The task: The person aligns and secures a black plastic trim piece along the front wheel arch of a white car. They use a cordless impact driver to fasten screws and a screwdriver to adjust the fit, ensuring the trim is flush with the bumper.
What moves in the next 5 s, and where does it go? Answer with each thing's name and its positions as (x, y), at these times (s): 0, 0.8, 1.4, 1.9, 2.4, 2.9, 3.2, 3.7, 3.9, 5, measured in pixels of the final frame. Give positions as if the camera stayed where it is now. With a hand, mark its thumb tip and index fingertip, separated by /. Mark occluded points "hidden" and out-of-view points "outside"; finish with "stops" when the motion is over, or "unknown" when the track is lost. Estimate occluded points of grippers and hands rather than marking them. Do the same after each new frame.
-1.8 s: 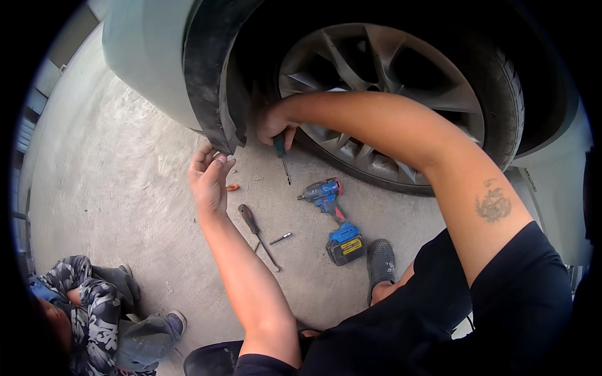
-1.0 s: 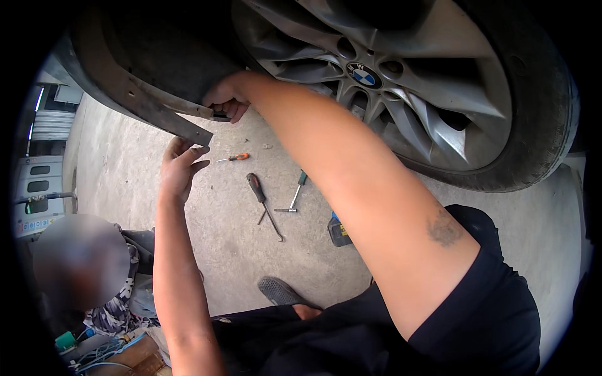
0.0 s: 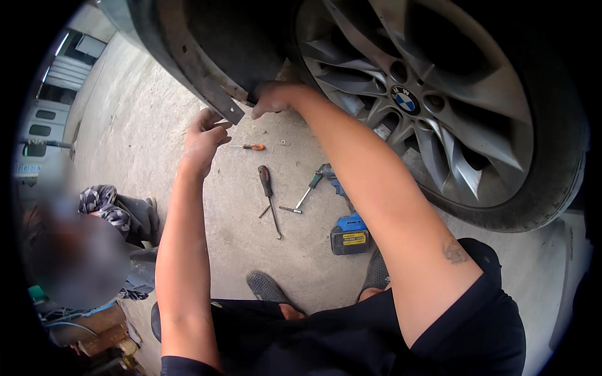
black plastic wheel arch trim: (183, 70) (221, 65) (221, 65) (221, 65) (221, 65) (221, 65) (221, 65) (242, 20) (212, 43) (182, 82)
left hand: (226, 128)/(226, 109) (260, 88)/(278, 89) (250, 83)/(264, 84) (255, 83)/(267, 85) (255, 85)/(265, 87) (258, 81)/(271, 86) (256, 86)/(265, 90) (250, 96)/(260, 91) (248, 101)/(258, 94) (234, 115)/(233, 110)
right hand: (255, 113)/(262, 108) (270, 75)/(273, 69) (279, 58)/(282, 56) (279, 72)/(283, 76) (297, 61)/(302, 66) (291, 64)/(295, 68) (277, 74)/(283, 72) (246, 99)/(250, 85) (261, 99)/(267, 85) (226, 96)/(231, 100)

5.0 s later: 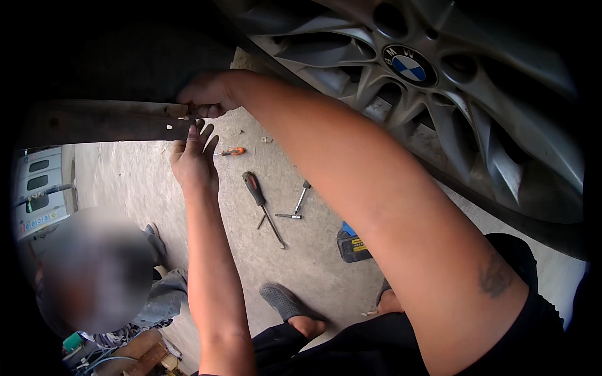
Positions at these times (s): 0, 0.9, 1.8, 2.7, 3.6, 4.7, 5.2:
black plastic wheel arch trim: (108, 127) (90, 127) (133, 123) stops
small metal screw: (204, 186) (204, 186) (204, 186) (204, 186) (204, 186) (204, 186) (198, 175)
left hand: (195, 128)/(195, 121) (168, 110)/(156, 115) (157, 238)/(149, 222) (185, 230)/(177, 216) (197, 236)/(191, 221) (223, 199)/(224, 198) (211, 180)/(206, 179)
right hand: (178, 111)/(185, 113) (178, 104)/(185, 109) (185, 103)/(182, 103) (203, 90)/(203, 90) (204, 85)/(201, 88) (199, 88)/(199, 86) (194, 87)/(193, 83)

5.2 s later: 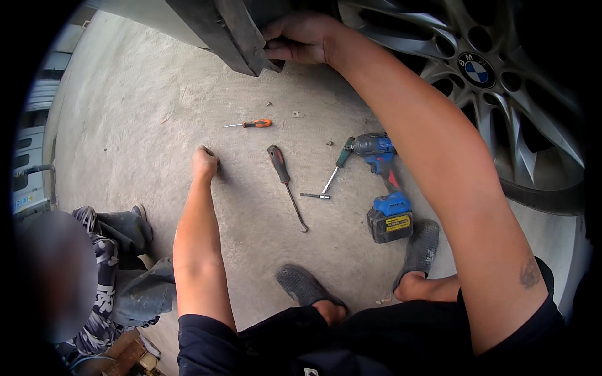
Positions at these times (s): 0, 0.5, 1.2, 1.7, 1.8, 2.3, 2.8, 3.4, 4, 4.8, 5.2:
blue cordless impact driver: (388, 183) (388, 183) (386, 184) (342, 194) (338, 195) (336, 199) (336, 201) (339, 201) (340, 198) (302, 202) (302, 184)
small metal screw: (206, 149) (318, 146) (325, 142) (264, 137) (261, 137) (255, 139) (254, 149) (234, 150) (241, 148) (159, 140) (217, 113)
left hand: (218, 157)/(213, 155) (316, 143)/(316, 143) (321, 140)/(327, 144) (255, 138)/(264, 125) (254, 137)/(263, 125) (247, 140)/(257, 133) (255, 134)/(259, 131) (228, 142)/(237, 136) (228, 144)/(236, 137) (160, 137)/(160, 123) (209, 126)/(199, 102)
right hand: (254, 36)/(250, 33) (349, 127)/(358, 127) (378, 179)/(384, 171) (331, 189)/(332, 181) (326, 189)/(327, 180) (322, 194)/(320, 181) (317, 194)/(316, 182) (321, 195)/(314, 182) (321, 193)/(314, 177) (271, 190)/(270, 174) (261, 161)/(266, 153)

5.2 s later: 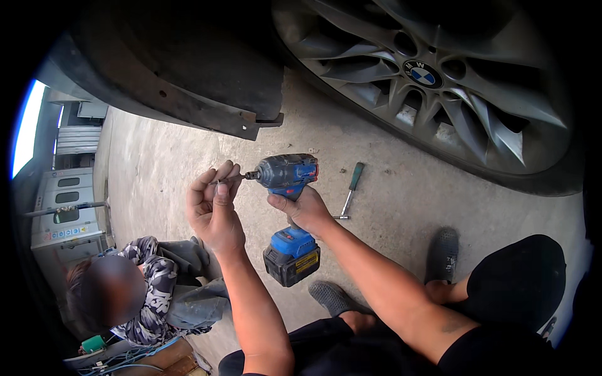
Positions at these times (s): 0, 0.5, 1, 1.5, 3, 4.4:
black plastic wheel arch trim: (150, 99) (163, 125) (161, 164) (161, 151) (142, 138) (146, 133)
blue cordless impact driver: (292, 211) (332, 177) (333, 174) (325, 167) (315, 169) (320, 163)
small metal screw: (216, 182) (250, 130) hidden hidden hidden hidden
left hand: (220, 184)/(213, 170) (242, 138)/(228, 135) (228, 149)/(238, 144) (239, 151)/(235, 155) (239, 129)/(234, 118) (239, 121)/(231, 119)
right hand: (267, 199)/(277, 191) (318, 157)/(320, 163) (321, 148)/(323, 158) (306, 145)/(312, 151) (294, 146)/(288, 150) (288, 146)/(288, 138)

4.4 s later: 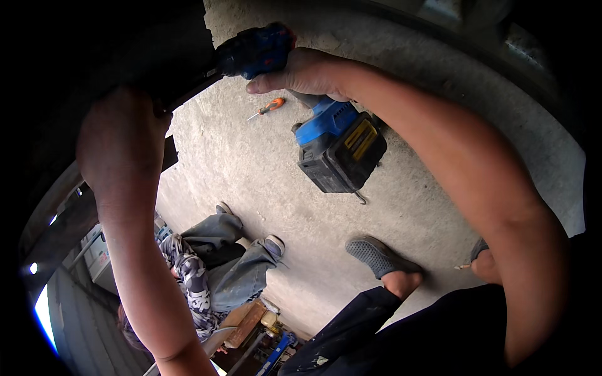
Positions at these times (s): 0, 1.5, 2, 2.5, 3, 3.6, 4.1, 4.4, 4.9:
black plastic wheel arch trim: (68, 226) (62, 238) (81, 200) stops
blue cordless impact driver: (315, 99) (335, 128) (349, 176) (347, 199) (360, 185) (379, 175) (378, 178) (359, 169) (350, 164)
small metal screw: (261, 85) (261, 85) (261, 85) (261, 85) (261, 85) (268, 78) (283, 134) (243, 190) (232, 206)
left hand: (153, 110)/(140, 118) (162, 102)/(152, 95) (269, 154)/(246, 135) (310, 210)/(292, 177) (322, 188)/(303, 169) (275, 82)/(271, 80) (284, 130)/(282, 121) (245, 182)/(245, 169) (237, 198)/(237, 186)
right hand: (245, 99)/(257, 76) (304, 137)/(315, 127) (323, 169)/(318, 164) (327, 203)/(324, 193) (331, 195)/(339, 166) (363, 186)/(362, 167) (365, 187)/(364, 174) (345, 176)/(346, 155) (341, 170)/(342, 142)

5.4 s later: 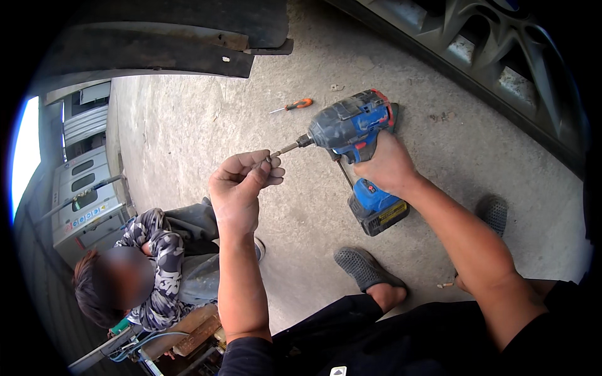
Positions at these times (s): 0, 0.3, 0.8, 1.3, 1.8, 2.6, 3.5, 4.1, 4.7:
black plastic wheel arch trim: (141, 56) (141, 56) (141, 56) (141, 56) (141, 56) (141, 56) (128, 91) (99, 92) (83, 88)
blue cordless impact driver: (367, 158) (365, 155) (366, 157) (366, 155) (366, 152) (362, 167) (349, 108) (345, 100) (338, 96)
small metal screw: (268, 159) (266, 161) (268, 164) (264, 161) (266, 162) (286, 136) (268, 46) hidden hidden
left hand: (265, 163)/(266, 154) (259, 165)/(261, 154) (260, 170)/(261, 158) (258, 168)/(259, 157) (259, 166)/(262, 158) (281, 144)/(278, 133) (228, 83)/(230, 49) (212, 60)/(213, 36) (220, 60)/(206, 43)
right hand: (358, 163)/(360, 147) (357, 160)/(359, 146) (358, 160)/(361, 145) (358, 158)/(360, 144) (359, 154)/(360, 141) (335, 177)/(341, 145) (323, 78)/(327, 89) (312, 77)/(312, 86) (305, 74)/(304, 77)

